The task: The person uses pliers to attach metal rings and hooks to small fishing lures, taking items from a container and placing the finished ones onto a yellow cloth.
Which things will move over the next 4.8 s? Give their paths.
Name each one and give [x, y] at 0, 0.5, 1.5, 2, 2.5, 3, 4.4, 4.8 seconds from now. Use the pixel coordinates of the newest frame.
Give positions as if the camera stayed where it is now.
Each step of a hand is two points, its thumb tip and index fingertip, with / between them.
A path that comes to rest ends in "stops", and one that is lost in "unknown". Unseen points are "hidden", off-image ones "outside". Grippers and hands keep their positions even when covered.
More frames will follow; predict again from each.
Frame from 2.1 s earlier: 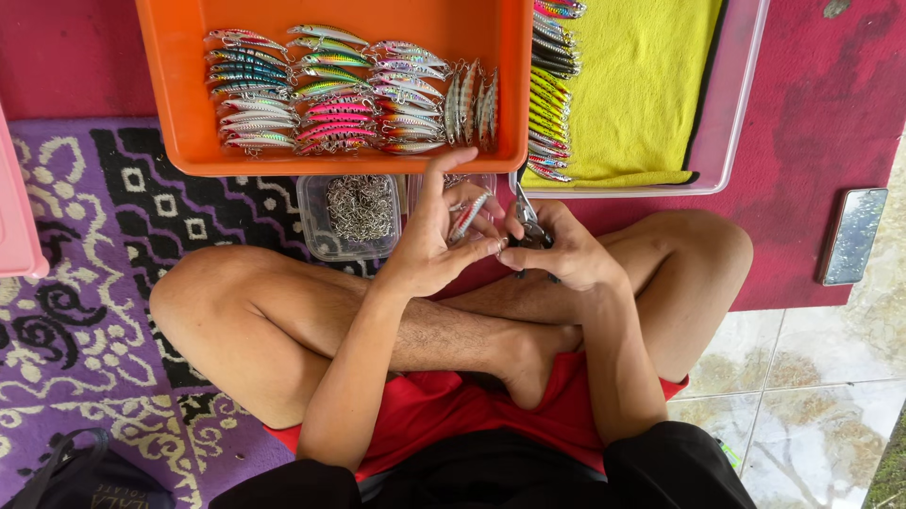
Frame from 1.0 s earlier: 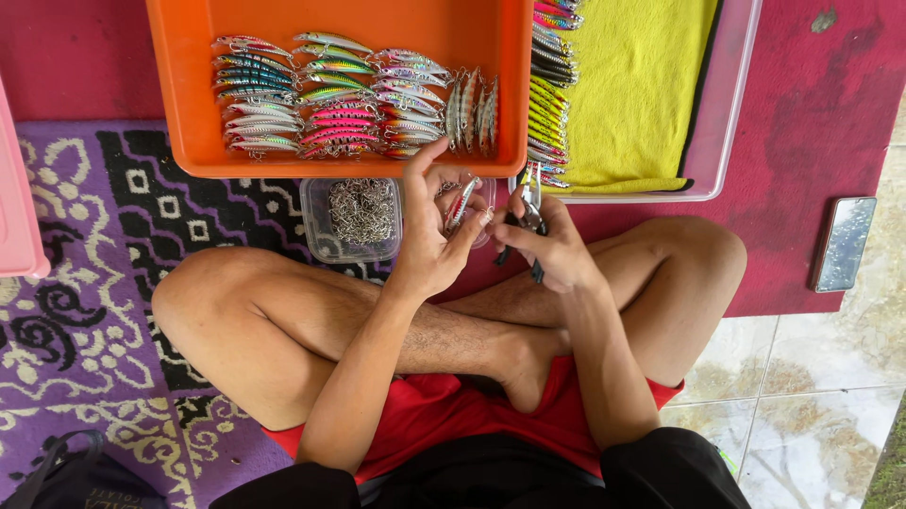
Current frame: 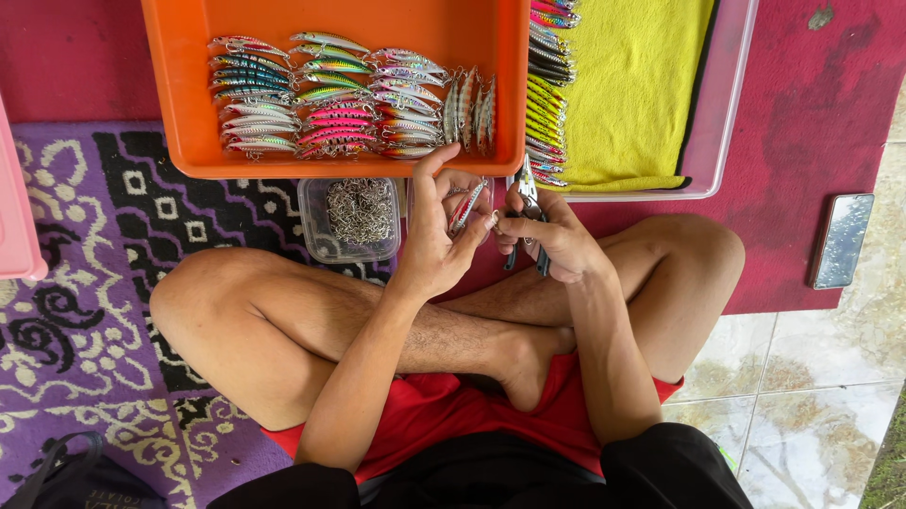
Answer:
black-handled metal pliers: [529, 209] [470, 234] [466, 234] [465, 235] [466, 232] [481, 231] [485, 227] [480, 223]
silver and red fishing lure: [466, 205] [438, 186] [438, 186] [438, 186] [436, 185] [420, 193] [457, 189] [463, 191]
left hand: [483, 213]/[451, 147] [464, 200]/[415, 144] [462, 202]/[420, 148] [461, 200]/[422, 150] [462, 199]/[420, 149] [432, 183]/[407, 163] [463, 213]/[463, 189] [469, 226]/[465, 195]
right hand: [497, 222]/[516, 210] [470, 226]/[446, 253] [471, 223]/[450, 249] [471, 227]/[446, 249] [473, 224]/[452, 249] [490, 205]/[467, 232] [488, 214]/[475, 247] [482, 219]/[472, 253]

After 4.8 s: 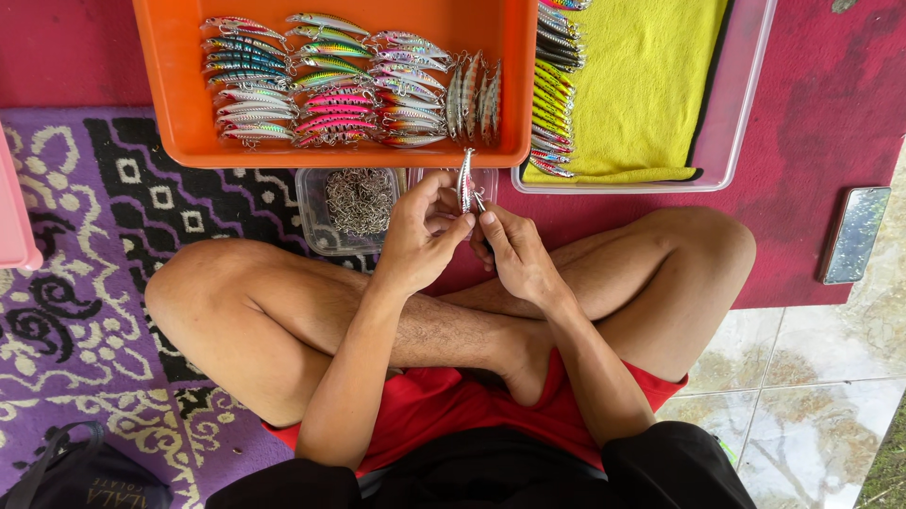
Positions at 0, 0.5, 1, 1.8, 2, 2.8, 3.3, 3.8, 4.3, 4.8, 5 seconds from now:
black-handled metal pliers: [483, 215] [484, 218] [488, 219] [479, 209] [489, 232] [481, 207] [483, 207] [487, 243] [479, 204] stops
left hand: [471, 218]/[467, 185] [466, 209]/[469, 186] [469, 208]/[474, 190] [476, 205]/[478, 182] [475, 205]/[478, 187] [474, 201]/[477, 179] [474, 197]/[479, 176] [472, 195]/[473, 172] [471, 196]/[474, 174] stops
right hand: [485, 211]/[474, 246] [486, 212]/[476, 246] [496, 214]/[496, 252] [480, 219]/[487, 222] [490, 210]/[476, 252] [482, 214]/[488, 235] [488, 211]/[493, 237] [489, 199]/[469, 251] [482, 208]/[487, 237] [482, 215]/[492, 238] [481, 213]/[484, 234]

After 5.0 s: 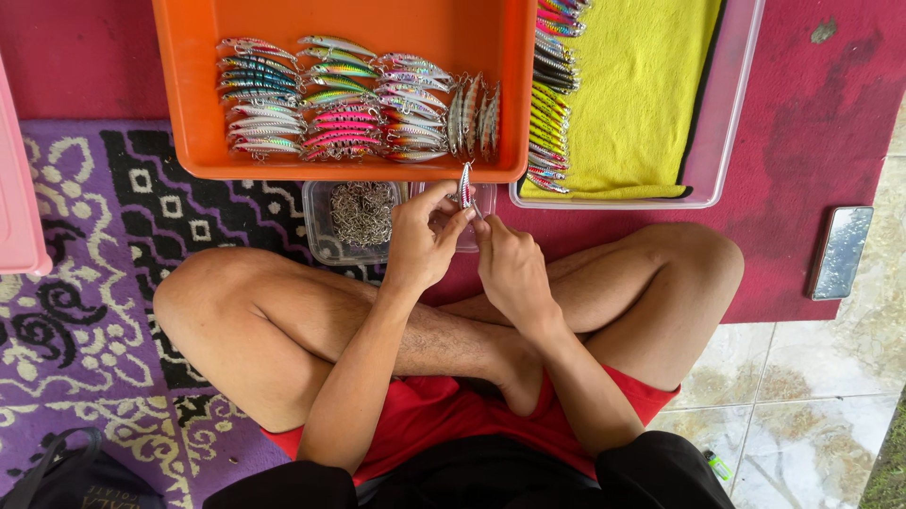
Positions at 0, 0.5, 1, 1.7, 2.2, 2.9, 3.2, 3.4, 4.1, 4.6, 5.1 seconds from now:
black-handled metal pliers: [477, 213] [486, 229] [485, 251] [489, 237] [476, 237] [482, 233] [532, 210] [606, 170] [581, 221] [486, 245] [469, 229]
silver and red fishing lure: [464, 187] [469, 188] [468, 184] [320, 120] [248, 26] [269, 28] [275, 32] [272, 31] [258, 27] stops
silver and red fishing lure: hidden hidden hidden hidden hidden hidden hidden hidden [509, 211] [426, 183] [424, 173]
left hand: [467, 209]/[467, 189] [476, 208]/[478, 189] [474, 205]/[476, 186] [303, 154]/[303, 134] [228, 26]/[234, 8] [246, 12]/[252, 20] [246, 36]/[269, 12] [307, 25]/outside [491, 206]/[497, 181] [429, 181]/[439, 157] [424, 182]/[439, 157]
right hand: [482, 222]/[484, 242] [488, 214]/[479, 262] [488, 212]/[467, 266] [480, 229]/[490, 262] [469, 242]/[492, 260] [471, 237]/[489, 251] [515, 219]/[527, 233] [585, 182]/[592, 177] [541, 233]/[557, 238] [474, 253]/[496, 250] [467, 236]/[490, 250]

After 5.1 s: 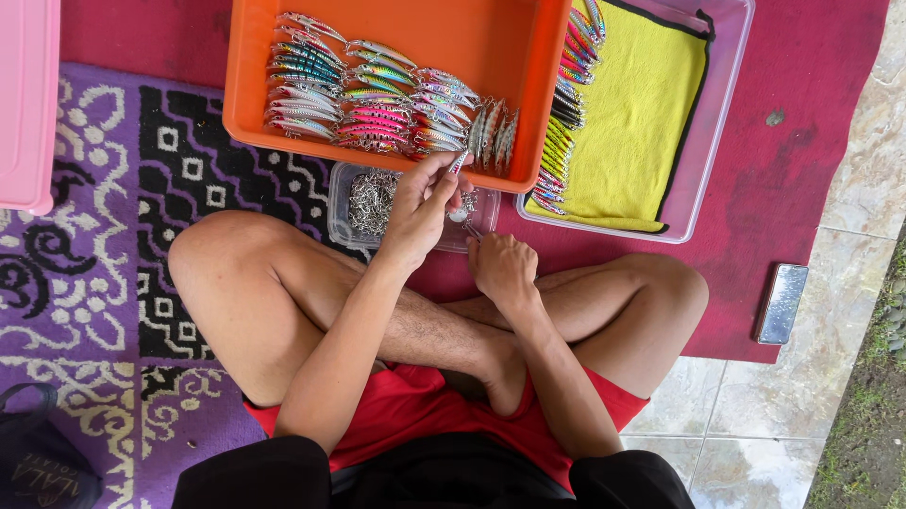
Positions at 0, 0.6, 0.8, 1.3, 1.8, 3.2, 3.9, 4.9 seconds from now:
black-handled metal pliers: [474, 235] [506, 247] [508, 246] [536, 231] [553, 232] [501, 248] [500, 243] [505, 237]
silver and red fishing lure: [456, 167] [470, 200] [465, 192] [472, 195] [484, 211] [482, 194] [484, 192] [487, 211]
left hand: [455, 174]/[471, 155] [486, 218]/[491, 192] [483, 206]/[484, 180] [493, 197]/[493, 176] [506, 233]/[505, 202] [507, 212]/[488, 179] [510, 209]/[491, 178] [510, 204]/[522, 194]
right hand: [473, 240]/[490, 256] [498, 246]/[504, 270] [491, 250]/[507, 260] [495, 226]/[515, 236] [516, 227]/[537, 239] [509, 222]/[472, 253] [509, 222]/[478, 253] [513, 215]/[493, 249]

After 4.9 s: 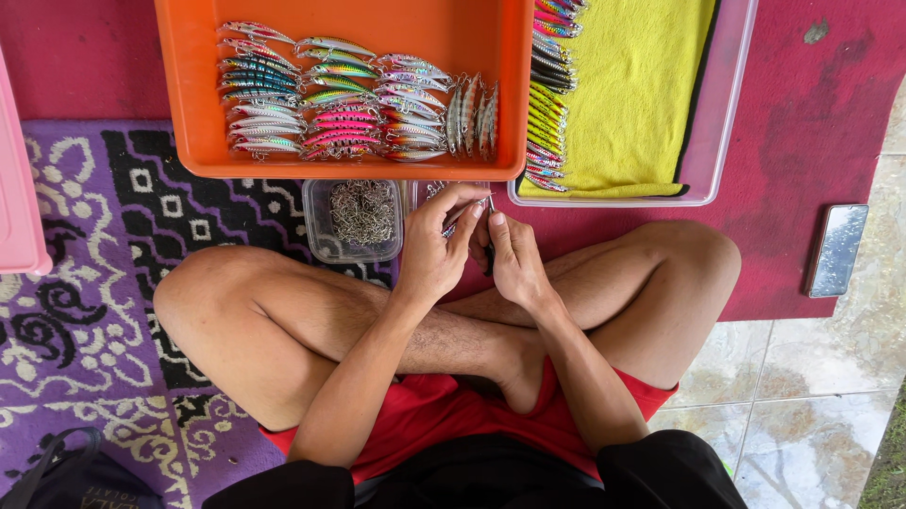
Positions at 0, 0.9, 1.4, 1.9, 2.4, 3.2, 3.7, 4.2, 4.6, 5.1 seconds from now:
black-handled metal pliers: [488, 235] [494, 215] [501, 254] [497, 251] [489, 233] [492, 253] [487, 229] [489, 218] [498, 235] [468, 230]
silver and red fishing lure: [457, 216] [457, 222] [456, 219] [452, 221] [454, 225] [450, 222] [455, 226] [469, 206] [405, 187] [394, 193]
left hand: [481, 205]/[493, 192] [479, 204]/[494, 195] [481, 202]/[497, 195] [478, 204]/[501, 202] [475, 203]/[491, 194] [471, 202]/[488, 199] [473, 200]/[490, 189] [468, 208]/[479, 194] [414, 180]/[422, 161] [408, 181]/[422, 165]
right hand: [494, 210]/[478, 249] [491, 211]/[496, 252] [501, 207]/[488, 255] [498, 205]/[480, 253] [496, 216]/[492, 252] [494, 202]/[476, 251] [498, 210]/[494, 250] [485, 217]/[490, 248] [485, 242]/[499, 239] [466, 243]/[489, 231]

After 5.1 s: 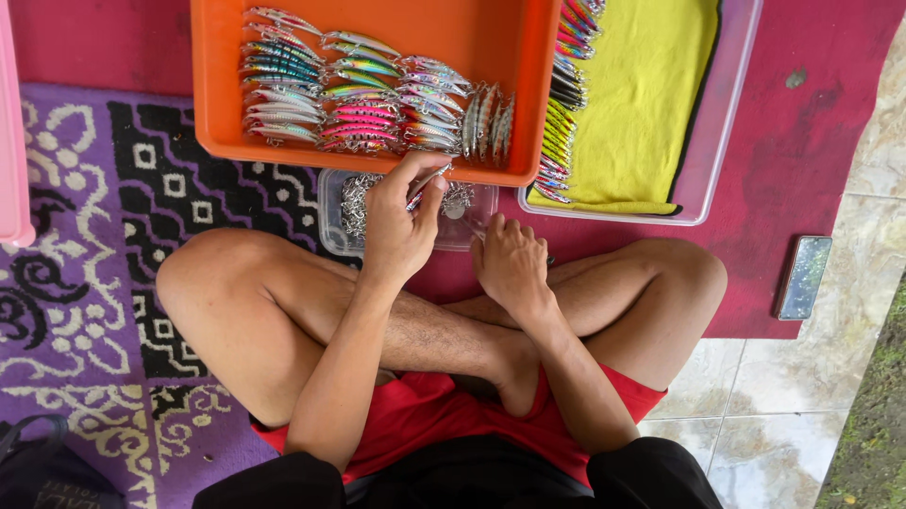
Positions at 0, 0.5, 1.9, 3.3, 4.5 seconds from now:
black-handled metal pliers: [477, 230] [458, 227] [515, 230] [546, 231] [546, 225]
silver and red fishing lure: [426, 184] [428, 186] [449, 197] [480, 220] [484, 224]
left hand: [440, 173]/[456, 158] [443, 179]/[456, 165] [469, 199]/[454, 137] [497, 225]/[489, 172] [505, 227]/[492, 184]
right hand: [474, 243]/[496, 233] [455, 236]/[472, 236] [477, 228]/[492, 223] [510, 230]/[526, 231] [507, 239]/[532, 224]

